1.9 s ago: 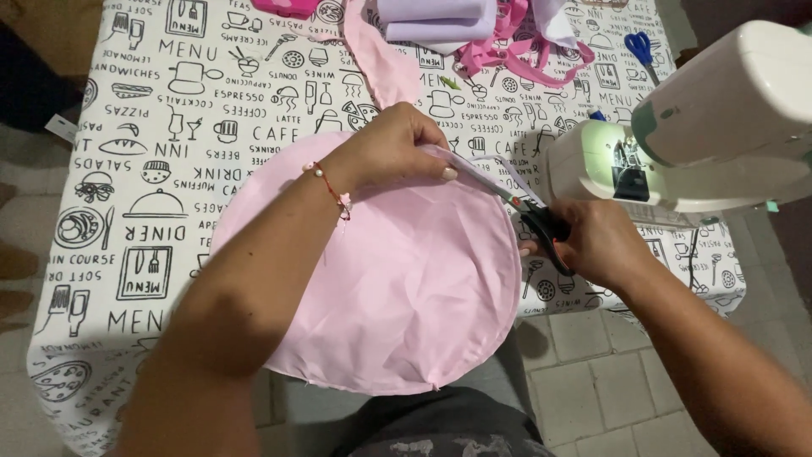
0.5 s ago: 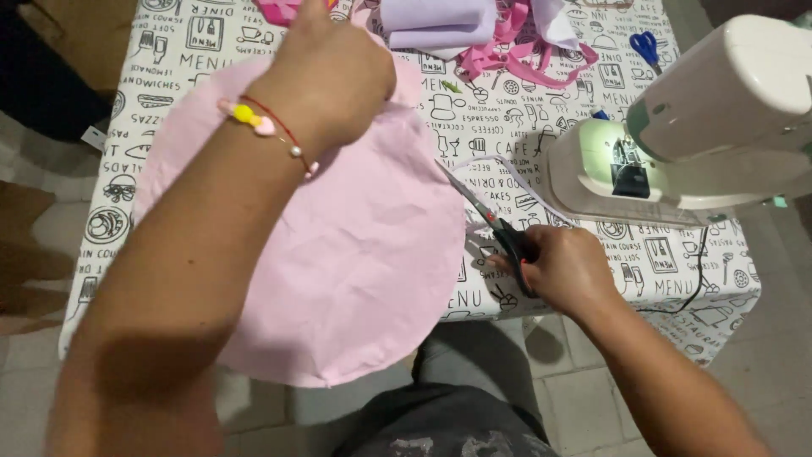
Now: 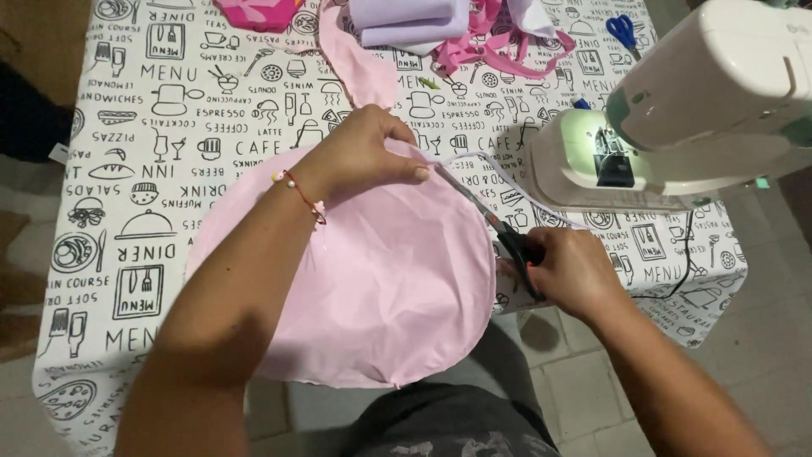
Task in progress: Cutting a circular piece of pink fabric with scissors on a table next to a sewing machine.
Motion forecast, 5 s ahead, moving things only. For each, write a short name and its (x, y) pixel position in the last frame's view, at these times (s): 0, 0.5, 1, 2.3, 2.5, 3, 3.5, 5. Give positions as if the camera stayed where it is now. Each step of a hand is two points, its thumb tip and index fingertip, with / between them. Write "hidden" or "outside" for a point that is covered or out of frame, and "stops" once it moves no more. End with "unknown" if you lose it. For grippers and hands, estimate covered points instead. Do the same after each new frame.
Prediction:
black-handled scissors: (499, 226) (494, 219) (493, 220) (502, 220) (505, 224) (494, 216) (492, 213) (473, 197)
left hand: (428, 175)/(422, 170) (441, 189)/(439, 179) (432, 188)/(439, 178) (374, 158)/(376, 144) (398, 176)/(390, 150) (402, 182)/(396, 174) (412, 185)/(407, 177) (406, 193)/(411, 177)
right hand: (506, 270)/(528, 267) (486, 281)/(513, 254) (487, 273)/(523, 255) (501, 274)/(532, 265) (499, 275)/(528, 264) (488, 273)/(518, 251) (482, 274)/(514, 251) (475, 250)/(509, 222)

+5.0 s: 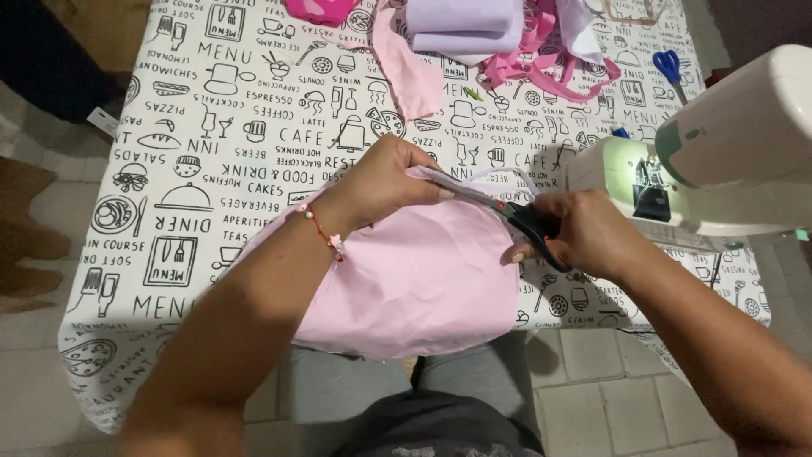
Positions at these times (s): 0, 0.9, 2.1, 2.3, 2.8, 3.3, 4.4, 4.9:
round pink fabric piece: (393, 273) (381, 251) (405, 252) (403, 253) (405, 257) (395, 255) (410, 247) (413, 253)
black-handled scissors: (507, 211) (527, 226) (540, 225) (540, 226) (532, 218) (543, 228) stops
left hand: (444, 199)/(451, 183) (390, 145)/(348, 141) (470, 184)/(473, 181) (475, 184)/(476, 179) (467, 182)/(476, 178) (414, 157)/(418, 150) (464, 169)/(458, 162) (480, 177)/(471, 170)
right hand: (504, 264)/(540, 240) (523, 276)/(552, 270) (529, 284)/(563, 259) (531, 280)/(567, 267) (538, 269)/(569, 257) (543, 277)/(577, 275) (525, 283)/(563, 265) (528, 282)/(565, 274)

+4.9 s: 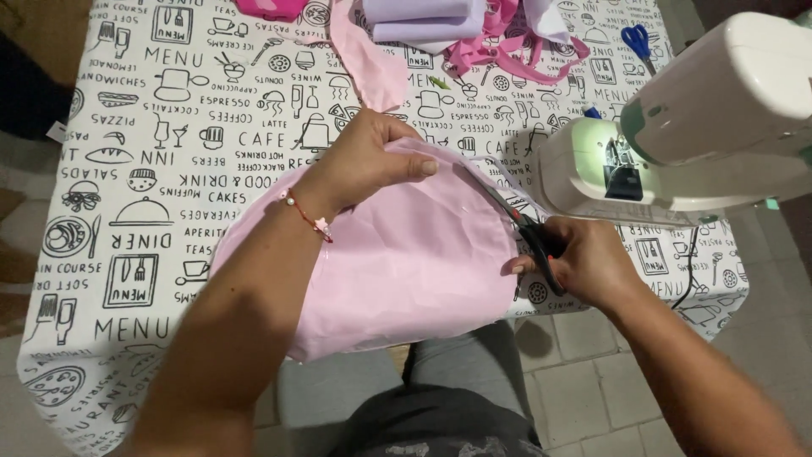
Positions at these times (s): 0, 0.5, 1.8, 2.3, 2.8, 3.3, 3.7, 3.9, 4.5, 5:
round pink fabric piece: (381, 254) (378, 257) (384, 262) (367, 249) (352, 253) (362, 255) stops
black-handled scissors: (520, 221) (514, 205) (498, 192) (518, 200) (517, 236) (516, 229) (515, 222) (518, 225) (517, 220) (508, 214)
left hand: (442, 171)/(434, 165) (443, 175)/(440, 168) (445, 189)/(448, 175) (360, 176)/(341, 146) (356, 124)/(365, 103) (407, 153)/(410, 151) (406, 155)/(409, 150) (416, 158)/(416, 154) (433, 165)/(432, 160) (435, 170)/(436, 162)
right hand: (503, 273)/(540, 262) (509, 263)/(541, 241) (509, 247)/(536, 227) (516, 248)/(560, 240) (501, 283)/(542, 284) (503, 280)/(539, 272) (500, 276)/(532, 255) (506, 276)/(537, 265) (502, 278)/(533, 265) (495, 274)/(523, 250)

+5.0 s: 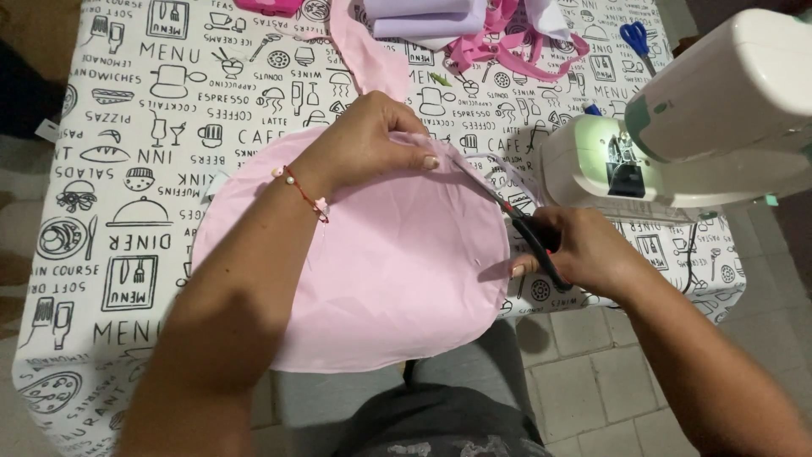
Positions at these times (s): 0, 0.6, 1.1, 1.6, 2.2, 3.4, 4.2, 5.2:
round pink fabric piece: (365, 251) (366, 254) (366, 255) (367, 253) (370, 256) (381, 254) (388, 264) (383, 264)
left hand: (441, 170)/(442, 162) (446, 173)/(439, 166) (454, 172)/(448, 161) (455, 174)/(451, 164) (452, 179)/(452, 168) (429, 178)/(424, 168) (444, 185)/(441, 173) (434, 191)/(437, 175)
right hand: (500, 274)/(527, 249) (510, 275)/(537, 258) (510, 275)/(537, 254) (503, 272)/(534, 246) (498, 258)/(530, 236) (501, 277)/(537, 258) (506, 271)/(546, 247) (517, 252)/(556, 237)

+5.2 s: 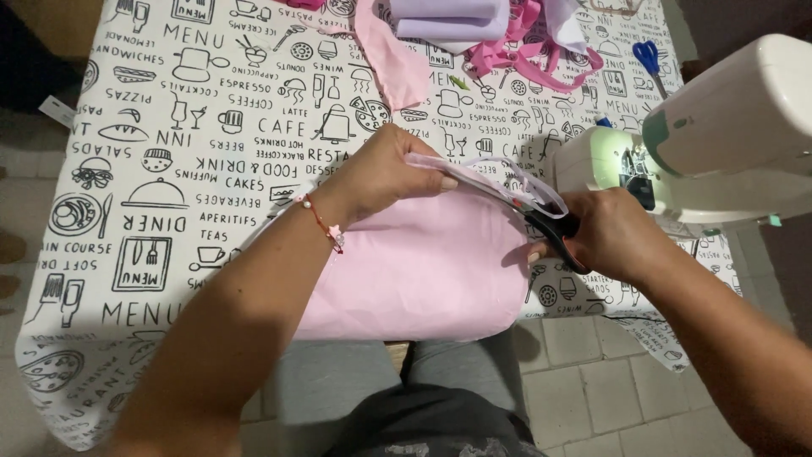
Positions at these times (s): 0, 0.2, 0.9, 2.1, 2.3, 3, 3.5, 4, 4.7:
black-handled scissors: (524, 209) (520, 208) (514, 203) (544, 247) (541, 241) (541, 229) (537, 218) (540, 215) (539, 211)
left hand: (455, 191)/(459, 176) (445, 193)/(453, 179) (460, 199)/(461, 184) (452, 164)/(458, 149) (475, 168)/(469, 165) (482, 181)/(482, 179) (489, 187)/(487, 184) (436, 161)/(436, 155) (444, 166)/(449, 158)
right hand: (530, 256)/(569, 244) (519, 259)/(558, 239) (507, 247)/(546, 226) (540, 289)/(564, 291) (539, 291)/(562, 290) (569, 280)/(560, 260) (562, 263)/(557, 243) (558, 268)/(560, 253) (544, 253)/(563, 248)

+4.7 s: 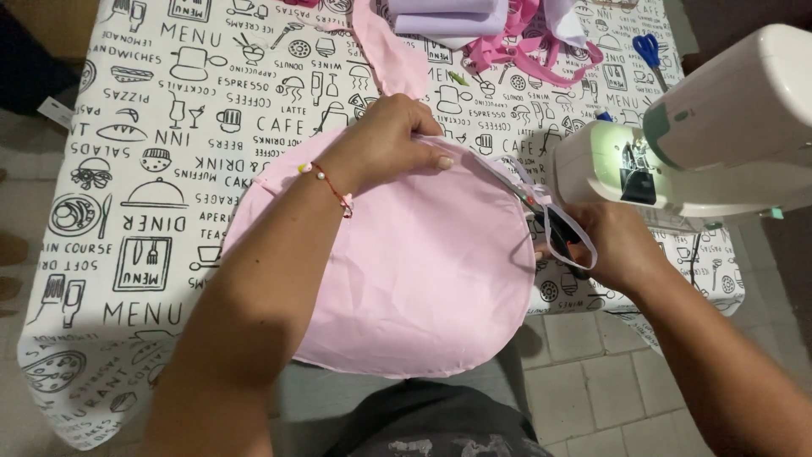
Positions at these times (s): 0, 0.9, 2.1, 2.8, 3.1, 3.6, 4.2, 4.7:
round pink fabric piece: (391, 260) (392, 261) (390, 261) (394, 244) (410, 254) stops
black-handled scissors: (537, 207) (534, 199) (523, 191) (542, 240) (556, 246) (559, 245) (558, 244) (557, 229)
left hand: (441, 163)/(445, 155) (451, 164)/(452, 162) (449, 169)/(446, 168) (409, 132)/(389, 120) (437, 151)/(432, 127) (436, 149)/(445, 142) (447, 168)/(434, 166) (449, 165)/(434, 164)
right hand: (543, 249)/(562, 243) (557, 244)/(567, 240) (535, 225)/(555, 223) (566, 283)/(561, 287) (568, 291)/(583, 290) (560, 287)/(585, 289) (555, 283)/(585, 288) (555, 278)/(579, 269)

